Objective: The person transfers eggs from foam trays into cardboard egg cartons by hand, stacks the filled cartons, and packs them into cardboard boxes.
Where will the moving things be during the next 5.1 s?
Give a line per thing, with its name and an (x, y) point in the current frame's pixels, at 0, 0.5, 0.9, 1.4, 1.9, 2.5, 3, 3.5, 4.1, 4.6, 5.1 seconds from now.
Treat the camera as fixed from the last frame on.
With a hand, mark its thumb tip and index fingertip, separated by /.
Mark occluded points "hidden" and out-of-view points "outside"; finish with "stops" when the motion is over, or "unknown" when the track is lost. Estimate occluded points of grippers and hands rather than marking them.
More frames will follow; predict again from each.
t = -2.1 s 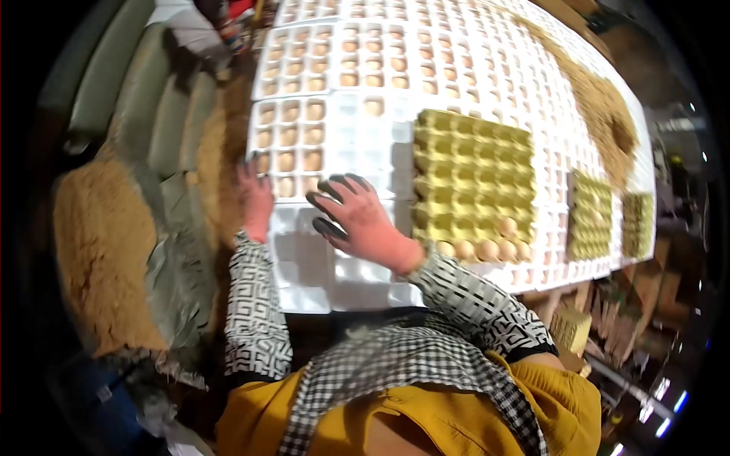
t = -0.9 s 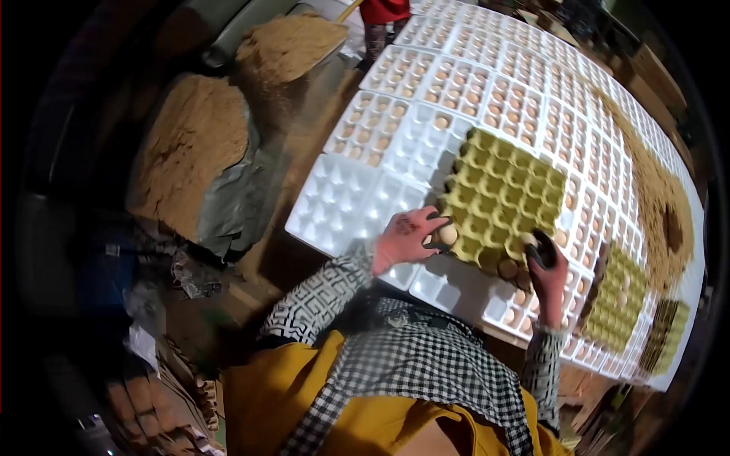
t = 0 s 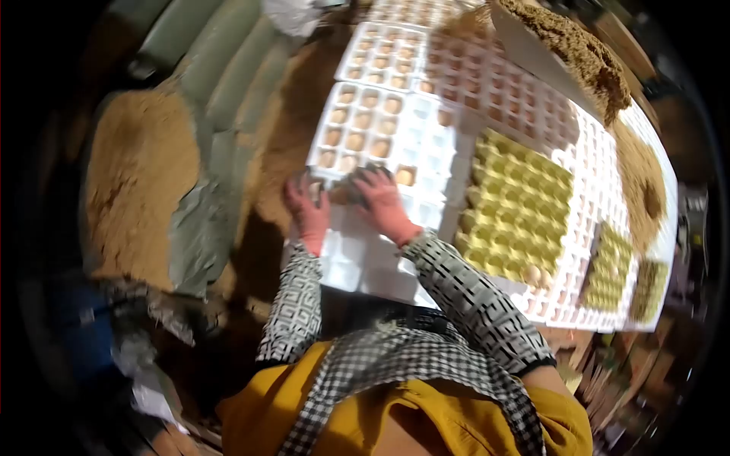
green cardboard egg tray: (516, 207) (516, 207) (516, 207) (516, 207) (522, 217) (621, 281) stops
egg: (532, 274) (532, 274) (459, 245) (315, 212) stops
egg: (544, 279) (543, 278) (560, 285) (450, 252) (338, 220) stops
left hand: (322, 192)/(306, 176) (524, 290)/(539, 264) (460, 262)/(452, 237) (316, 223)/(305, 206) (450, 241)/(459, 219) (480, 235)/(482, 211) (485, 216)/(484, 188) (474, 178)/(473, 158) (487, 172)/(488, 148) (443, 113)/(422, 97) (423, 124)/(412, 101)
right hand: (355, 205)/(354, 179) (542, 293)/(552, 272) (566, 305)/(568, 274) (343, 236)/(335, 212) (532, 278)/(534, 258) (612, 311)/(626, 295) (564, 208)/(571, 190) (574, 181)/(573, 164) (519, 175)/(517, 152) (509, 171)/(507, 153) (468, 121)/(461, 112)

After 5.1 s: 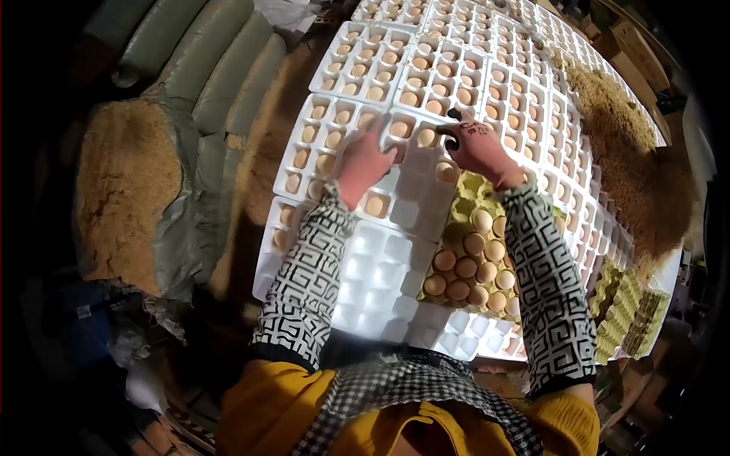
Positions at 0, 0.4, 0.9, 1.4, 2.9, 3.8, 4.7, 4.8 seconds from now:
left hand: (395, 148)/(384, 119) (401, 173)/(398, 152) (495, 236)/(503, 210) (476, 262)/(473, 231) (390, 275)/(382, 254) (441, 309)/(440, 273) (277, 288)/(259, 261) (251, 278)/(241, 257)
right hand: (451, 145)/(443, 133) (499, 177)/(503, 148) (557, 255)/(566, 229) (552, 256)/(554, 228) (494, 279)/(504, 249) (559, 305)/(547, 279) (327, 292)/(312, 278) (320, 294)/(308, 276)

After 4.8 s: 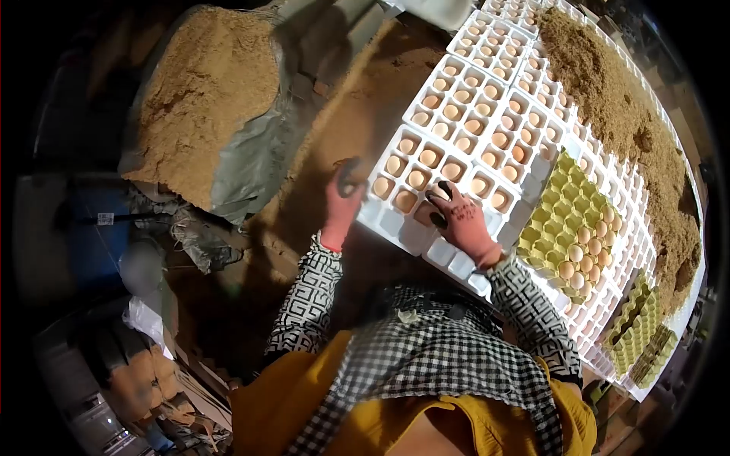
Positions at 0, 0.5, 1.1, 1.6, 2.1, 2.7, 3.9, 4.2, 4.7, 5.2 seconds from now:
left hand: (369, 187)/(360, 166) (444, 222)/(447, 197) (602, 226)/(608, 214) (618, 223)/(612, 213) (611, 218)/(612, 209) (473, 223)/(468, 194) (390, 181)/(386, 166) (397, 223)/(399, 204) (492, 259)/(498, 240) (585, 266)/(590, 241)
right hand: (436, 218)/(431, 198) (564, 242)/(581, 238) (617, 247)/(621, 250) (636, 256)/(634, 241) (618, 233)/(622, 218) (583, 156)/(589, 145) (515, 280)/(520, 263) (493, 268)/(495, 248) (583, 247)/(601, 228) (630, 274)/(631, 262)

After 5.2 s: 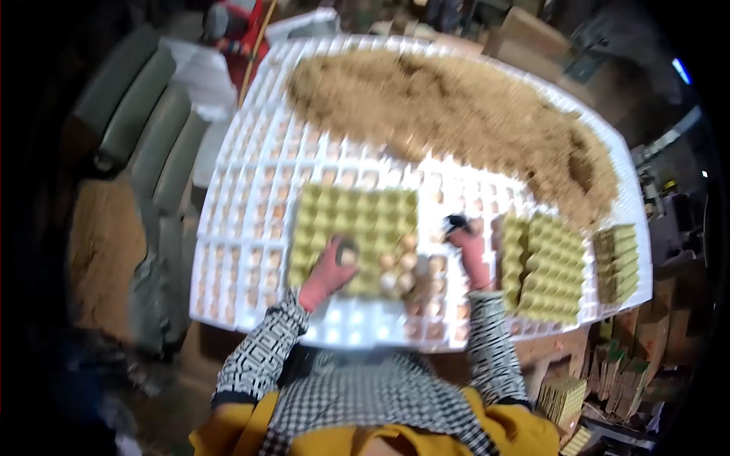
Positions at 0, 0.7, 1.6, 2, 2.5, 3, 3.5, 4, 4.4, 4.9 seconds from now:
green cardboard egg tray: (554, 268) (554, 268) (554, 268) (554, 268) (554, 268) (554, 268) (554, 268) (551, 275) (642, 280) (621, 265)
green cardboard egg tray: (354, 239) (354, 239) (354, 239) (354, 239) (354, 240) (376, 221) (580, 263) (561, 273) (646, 276) (625, 262)
green cardboard egg tray with two eggs: hidden hidden hidden hidden hidden hidden hidden (611, 289) (611, 289) (572, 265)
egg: hidden (401, 271) (401, 271) (401, 271) (394, 310) (403, 342) hidden hidden hidden hidden
left hand: (357, 266)/(351, 241) (379, 284)/(382, 262) (295, 341)/(286, 314) (331, 324)/(335, 309) (300, 257)/(293, 251) (279, 240)/(279, 226) (512, 249)/(510, 241) (539, 269)/(524, 261) (553, 300)/(556, 275) (504, 293)/(496, 273)
right hand: (449, 232)/(446, 220) (427, 280)/(429, 256) (335, 337)/(324, 323) (354, 338)/(352, 322) (397, 321)/(404, 300) (443, 307)/(470, 275) (564, 327)/(571, 319) (543, 321)/(552, 310) (641, 327)/(648, 322) (633, 293)/(632, 289)

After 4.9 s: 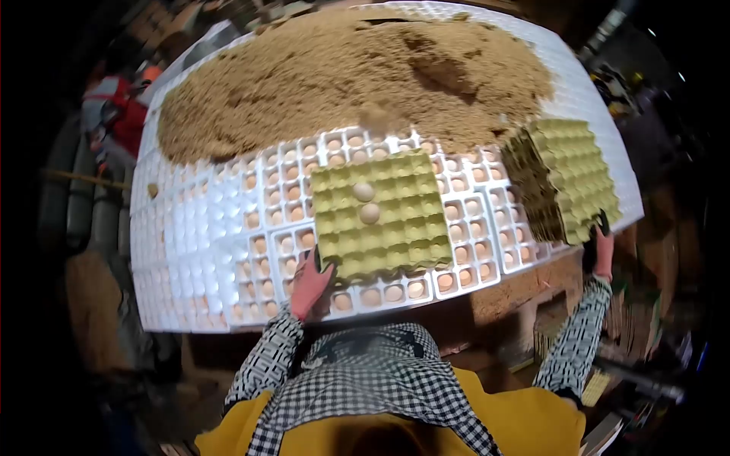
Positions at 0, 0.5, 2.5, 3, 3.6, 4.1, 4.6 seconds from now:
green cardboard egg tray: (576, 177) (627, 137) (627, 137) (627, 137) (627, 137) hidden hidden
brown cardboard box: (484, 421) (484, 421) (484, 421) (484, 421) (525, 407) (575, 395) (501, 423)
left hand: (332, 265)/(318, 243) (333, 261)/(318, 241) outside (527, 392)/(519, 390) (616, 323)/(613, 318) (644, 357)/(636, 354) (585, 424)/(575, 435)
right hand: (595, 222)/(595, 215) (547, 216)/(553, 206) (303, 355)/(313, 357) (434, 409)/(427, 414) (560, 413)/(566, 416) (556, 437)/(560, 446) outside

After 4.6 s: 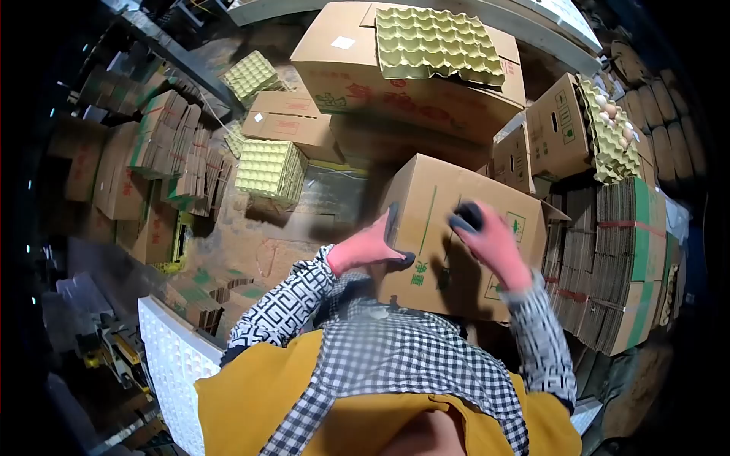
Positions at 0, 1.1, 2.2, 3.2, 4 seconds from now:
brown cardboard box: (462, 237) (461, 201) (430, 255) (337, 231) (62, 225)
left hand: (410, 253)/(408, 206) (380, 190)/(376, 179) (235, 2)/outside (193, 232)/(203, 209) (78, 359)/(70, 354)
right hand: (452, 226)/(460, 215) (313, 173)/(337, 121) (428, 311)/(458, 297) (475, 325)/(472, 314) (71, 138)/(68, 127)

